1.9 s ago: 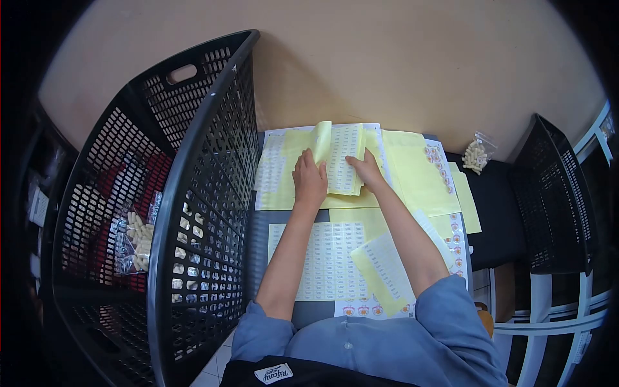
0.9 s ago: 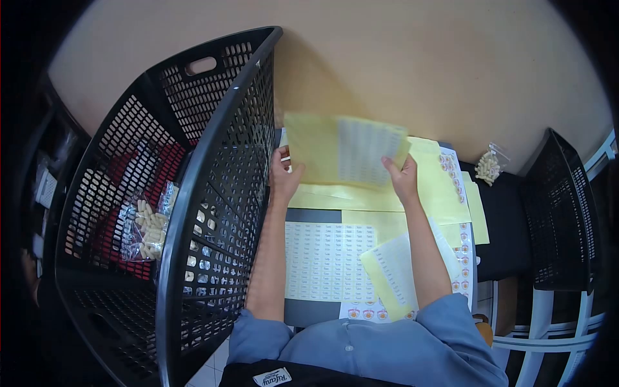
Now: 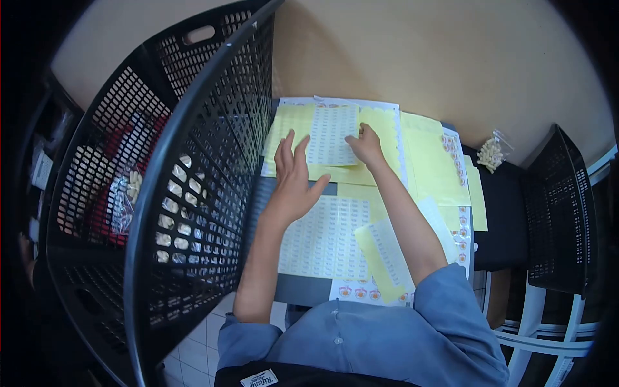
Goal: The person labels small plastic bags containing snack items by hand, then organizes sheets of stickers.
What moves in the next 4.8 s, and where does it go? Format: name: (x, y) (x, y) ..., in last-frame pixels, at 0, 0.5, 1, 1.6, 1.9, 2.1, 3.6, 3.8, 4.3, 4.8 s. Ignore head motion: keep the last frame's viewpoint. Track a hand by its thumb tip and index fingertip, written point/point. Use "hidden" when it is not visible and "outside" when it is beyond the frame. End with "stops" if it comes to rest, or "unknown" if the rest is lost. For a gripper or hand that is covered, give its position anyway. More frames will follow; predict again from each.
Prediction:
full sheet of white printed labels: (320, 237) (320, 237) (320, 237) (320, 237) (320, 237) (320, 237) (311, 239) (311, 240) (312, 223) (305, 221)
mostly used white label sheet: (400, 252) (400, 252) (400, 252) (400, 252) (400, 252) (400, 252) (465, 203) (439, 202) (404, 215) (404, 219)
left hand: (324, 178)/(304, 138) (344, 259)/(325, 216) (358, 163)/(342, 142) (315, 138)/(311, 134) (321, 144)/(316, 139) (334, 160)/(332, 142) (361, 267)/(333, 230) (350, 277)/(327, 241) (331, 248)/(333, 242) (319, 303)/(301, 282)
right hand: (346, 142)/(353, 131) (432, 238)/(449, 213) (419, 249)/(432, 225) (416, 263)/(427, 241) (434, 256)/(452, 234) (431, 256)/(451, 234) (495, 227)/(495, 219) (471, 217)/(473, 210) (438, 218)/(440, 205) (432, 228)/(449, 198)

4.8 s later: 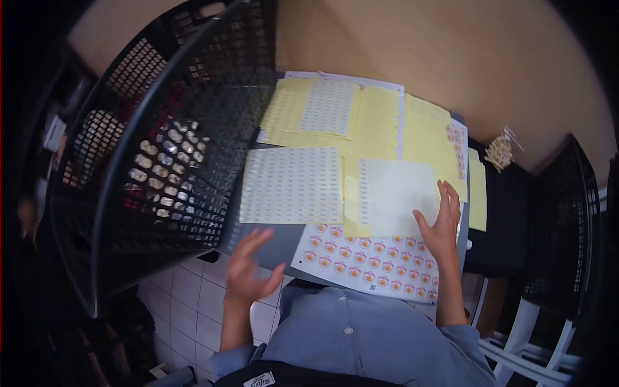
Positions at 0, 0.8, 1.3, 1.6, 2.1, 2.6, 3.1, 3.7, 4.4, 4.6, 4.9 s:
mostly used white label sheet: (390, 198) (401, 175) stops
clear zip bag of snacks: hidden (156, 150) (156, 150) (175, 148) (138, 118) outside (446, 92) (425, 166) (400, 199) (393, 220) (388, 226)
left hand: (283, 267)/(264, 240) (125, 130)/(124, 117) (167, 162)/(155, 147) (178, 175)/(171, 150) (156, 143)/(167, 116) unknown
right hand: (420, 214)/(441, 183) (134, 143)/(135, 117) (126, 133)/(126, 105) (121, 132)/(122, 102) (109, 114)/(112, 88) unknown

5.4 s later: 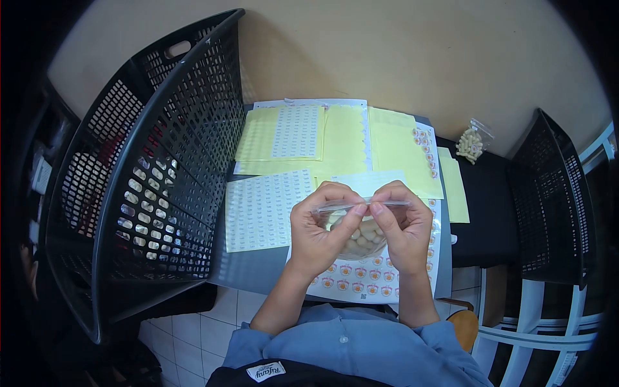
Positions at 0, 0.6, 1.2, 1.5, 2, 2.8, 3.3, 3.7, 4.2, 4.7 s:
clear zip bag of snacks: (360, 232) (367, 225) (368, 217) (371, 216) (370, 212) (351, 211) (340, 222) (337, 222) (342, 213) (277, 209)
left hand: (362, 211)/(359, 202) (366, 202)/(365, 194) (365, 193)/(362, 189) (372, 194)/(355, 167) (372, 196)/(345, 159) (326, 198)/(287, 163) (336, 209)/(300, 166) (339, 207)/(308, 166) (333, 199)/(309, 158) (269, 182)/(278, 183)

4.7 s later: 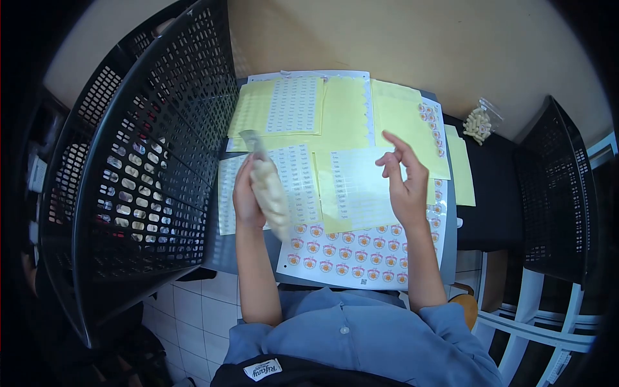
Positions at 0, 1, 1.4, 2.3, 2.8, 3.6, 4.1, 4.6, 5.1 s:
mostly used white label sheet: (362, 189) (372, 183) (374, 183) (371, 171) stops
clear zip bag of snacks: (270, 190) (298, 216) (314, 223) (311, 226) (359, 206) (386, 176) (385, 173) (381, 172) (393, 203)
small white label sticker: hidden hidden hidden (358, 198) (359, 195) (362, 188) (360, 187) (354, 185) (372, 191)
left hand: (260, 160)/(270, 161) (304, 179)/(317, 186) (325, 189)/(334, 198) (307, 189)/(309, 199) (333, 182)/(338, 191) (348, 199)/(357, 182) (338, 202)/(355, 179) (331, 206)/(351, 181) (368, 188)/(372, 189)
right hand: (383, 158)/(378, 140) (338, 216)/(349, 191) (347, 222)/(355, 209) (359, 208)/(357, 206) (399, 183)/(377, 179) (353, 201)/(364, 195) (349, 202)/(359, 194) (345, 201)/(352, 187) (397, 206)/(403, 192)

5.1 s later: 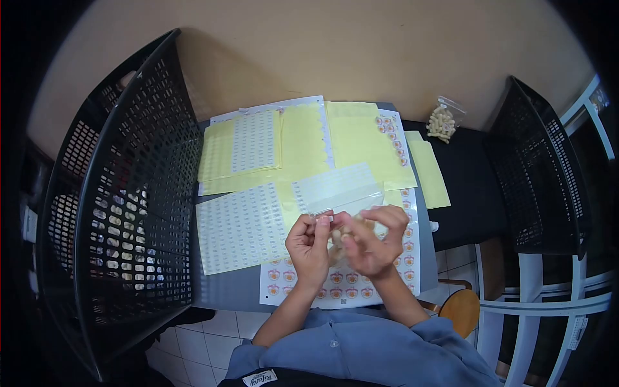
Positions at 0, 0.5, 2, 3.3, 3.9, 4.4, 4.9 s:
clear zip bag of snacks: (346, 227) (337, 225) (333, 212) (322, 218) (350, 211) (383, 204) (458, 144)
small white label sticker: (326, 219) hidden hidden (304, 187) (318, 182) (343, 178) hidden
round pink logo sticker: hidden (408, 159) (356, 209) (334, 222) (355, 216) (382, 214) (457, 151)
left hand: (320, 217)/(326, 217) (303, 202)/(315, 200) (294, 188)/(311, 184) (334, 238)/(314, 195) (356, 231)/(333, 190) (381, 226)/(355, 183) (359, 212)/(325, 175)
right hand: (350, 230)/(353, 216) (401, 165)/(406, 156) (364, 206)/(358, 193) (349, 234)/(339, 225) (362, 248)/(360, 211) (390, 227)/(396, 181) (452, 160)/(458, 151)

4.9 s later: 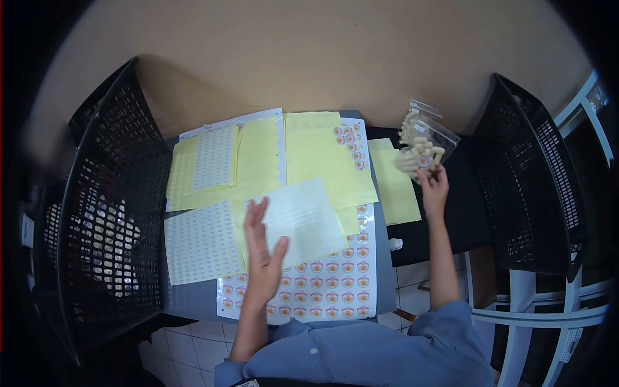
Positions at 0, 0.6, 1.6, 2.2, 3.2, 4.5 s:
clear zip bag of snacks: (424, 155) (420, 138) (411, 137) stops
clear zip bag of snacks: hidden hidden (81, 264) (132, 239) (117, 111) (265, 266)
left hand: (285, 239)/(251, 201) (175, 268)/(151, 253) (44, 252)/(40, 238) (118, 252)/(104, 245) (80, 90)/(102, 77) (225, 254)/(213, 233)
right hand: (418, 173)/(426, 162) (425, 153)/(432, 145) (193, 324)/(175, 314) (186, 322)/(176, 311) (177, 138)/(225, 56) (238, 248)/(238, 240)

